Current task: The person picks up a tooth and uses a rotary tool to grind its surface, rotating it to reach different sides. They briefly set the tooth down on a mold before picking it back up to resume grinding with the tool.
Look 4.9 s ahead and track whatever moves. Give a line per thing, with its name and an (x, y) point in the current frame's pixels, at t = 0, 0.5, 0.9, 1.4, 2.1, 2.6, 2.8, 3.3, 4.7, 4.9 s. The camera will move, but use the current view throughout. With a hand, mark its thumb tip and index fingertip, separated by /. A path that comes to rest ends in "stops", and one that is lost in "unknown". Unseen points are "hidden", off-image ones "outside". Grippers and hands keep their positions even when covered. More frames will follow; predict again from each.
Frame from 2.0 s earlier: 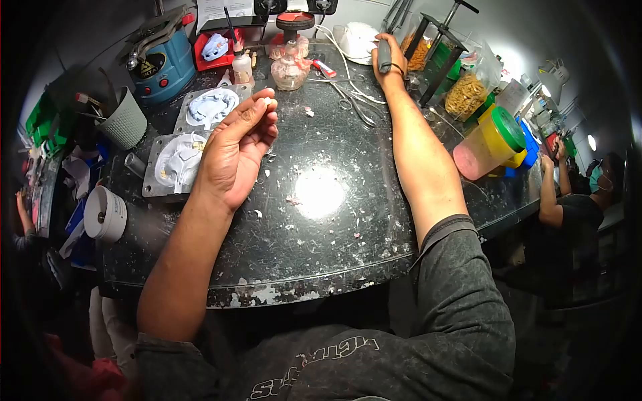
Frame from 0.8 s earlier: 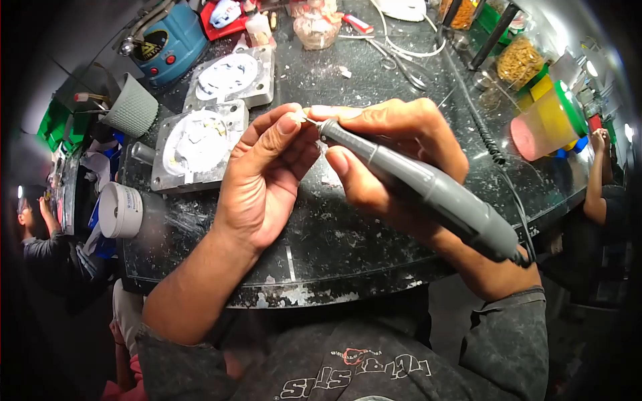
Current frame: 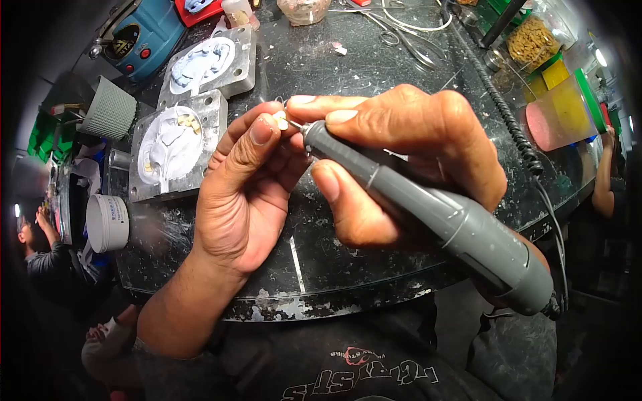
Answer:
right hand: (336, 159)/(364, 111) (327, 177)/(353, 101) (311, 160)/(346, 132) (311, 163)/(346, 134) (312, 164)/(349, 126) (317, 170)/(352, 130) (312, 171)/(350, 128) (329, 180)/(369, 130) (334, 164)/(377, 126) (335, 164)/(371, 130)

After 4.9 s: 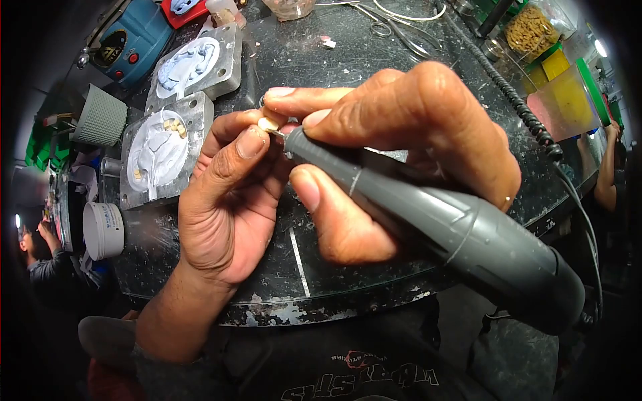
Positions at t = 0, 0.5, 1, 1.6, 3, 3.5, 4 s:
gray rotary tool: (433, 225) (436, 225) (436, 224) (436, 223) (434, 219) (436, 223) (450, 206)
left hand: (238, 136)/(248, 109) (235, 140)/(244, 111) (238, 142)/(246, 113) (238, 146)/(245, 115) (230, 135)/(242, 106) (229, 126)/(247, 98) (237, 143)/(258, 93)
right hand: (306, 170)/(345, 129) (311, 150)/(350, 132) (314, 162)/(349, 133) (312, 167)/(355, 134) (295, 180)/(331, 115) (301, 176)/(382, 73) (306, 181)/(349, 99)

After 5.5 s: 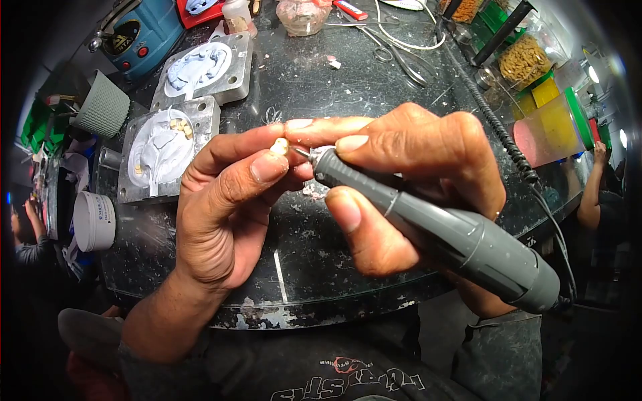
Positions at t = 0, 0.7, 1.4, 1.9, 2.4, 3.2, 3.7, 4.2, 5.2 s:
left hand: (253, 177)/(268, 131) (253, 175)/(269, 134) (252, 170)/(269, 128) (253, 167)/(272, 127) (254, 168)/(269, 130) (270, 168)/(264, 131) (275, 174)/(262, 137) (276, 173)/(261, 140) (258, 165)/(268, 124)
right hand: (333, 195)/(369, 143) (320, 206)/(357, 141) (340, 196)/(375, 142) (324, 209)/(364, 143) (326, 206)/(370, 135) (328, 205)/(369, 137) (323, 193)/(364, 137) (317, 201)/(347, 144) (326, 209)/(368, 135)

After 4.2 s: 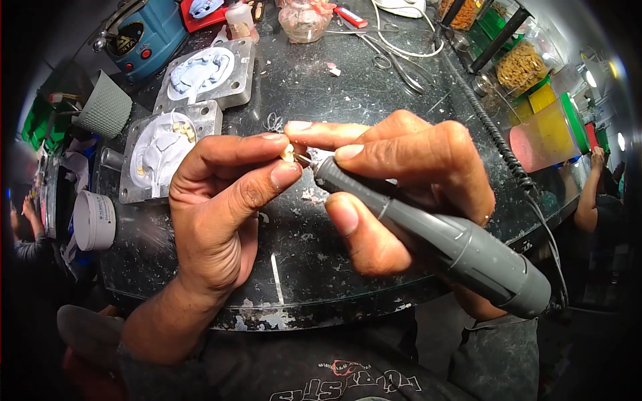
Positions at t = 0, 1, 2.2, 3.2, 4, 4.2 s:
gray rotary tool: (432, 234) (436, 228) (437, 235) (445, 219) stops
left hand: (278, 177)/(264, 145) (262, 169)/(272, 130) (258, 158)/(267, 104) (265, 166)/(272, 123) (269, 173)/(270, 134) (270, 175)/(270, 135)
right hand: (318, 203)/(347, 150) (326, 211)/(367, 142) (330, 198)/(361, 146) (332, 205)/(377, 139) (342, 201)/(371, 140) (341, 202)/(371, 142)

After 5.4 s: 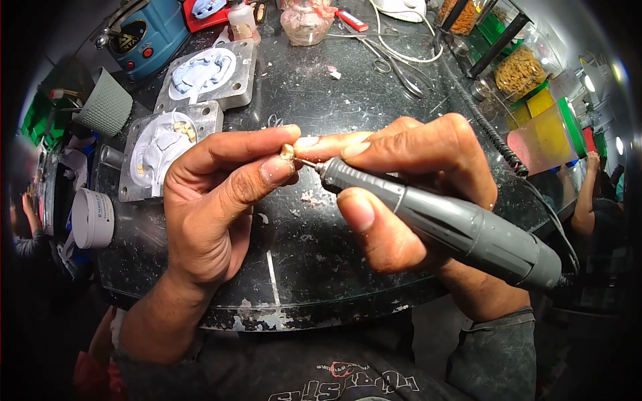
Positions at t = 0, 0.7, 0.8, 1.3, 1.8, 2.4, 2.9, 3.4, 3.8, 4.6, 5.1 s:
gray rotary tool: (441, 219) (441, 222) (438, 220) (442, 216) (445, 214) (474, 180) (452, 160) (455, 155) (449, 156) (456, 230) (438, 229)
small ivory tooth: (287, 152) (288, 153) (289, 154) (287, 151) (281, 141) (324, 193) (183, 229) (172, 214) stops
small ivory tooth: hidden hidden hidden hidden hidden hidden hidden (186, 133) (190, 137) (289, 137) (284, 155)
left hand: (268, 168)/(274, 129) (265, 173)/(272, 129) (267, 173)/(271, 130) (268, 170)/(272, 129) (254, 157)/(279, 120) (309, 196)/(307, 179) (183, 242)/(176, 222) (175, 125)/(171, 117) (185, 143)/(179, 132) (264, 143)/(280, 132) (257, 161)/(270, 143)
right hand: (339, 202)/(370, 145) (335, 209)/(372, 147) (334, 204)/(368, 145) (338, 203)/(367, 144) (339, 205)/(379, 138) (383, 129)/(408, 90) (345, 108)/(365, 87) (347, 106)/(363, 87) (342, 116)/(362, 93) (345, 188)/(379, 137) (329, 196)/(368, 148)

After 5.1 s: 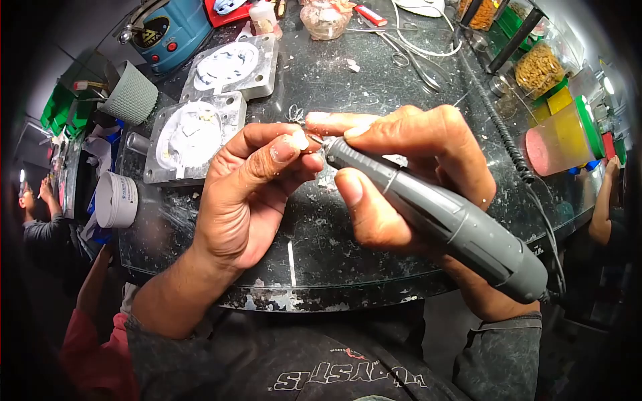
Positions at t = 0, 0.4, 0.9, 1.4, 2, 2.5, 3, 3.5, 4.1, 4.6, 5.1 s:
gray rotary tool: (437, 211) (432, 214) (428, 218) (432, 219) (436, 219) (434, 220) (436, 220) (437, 222) (439, 223) stops
small ivory tooth: (299, 139) (299, 145) (297, 148) stops
left hand: (274, 144)/(286, 127) (272, 147)/(283, 129) (276, 151)/(285, 128) (277, 153)/(281, 131) (279, 155)/(284, 136) (282, 154)/(284, 136) (280, 155)/(282, 134) (284, 154)/(280, 132) (282, 158)/(277, 133) stops
right hand: (336, 175)/(371, 131) (331, 172)/(358, 148) (333, 173)/(359, 156) (329, 179)/(363, 156) (329, 182)/(366, 158) (325, 188)/(364, 157) (326, 184)/(365, 160) (329, 181)/(365, 157) (324, 185)/(363, 159) (324, 185)/(364, 160) (326, 194)/(364, 158)

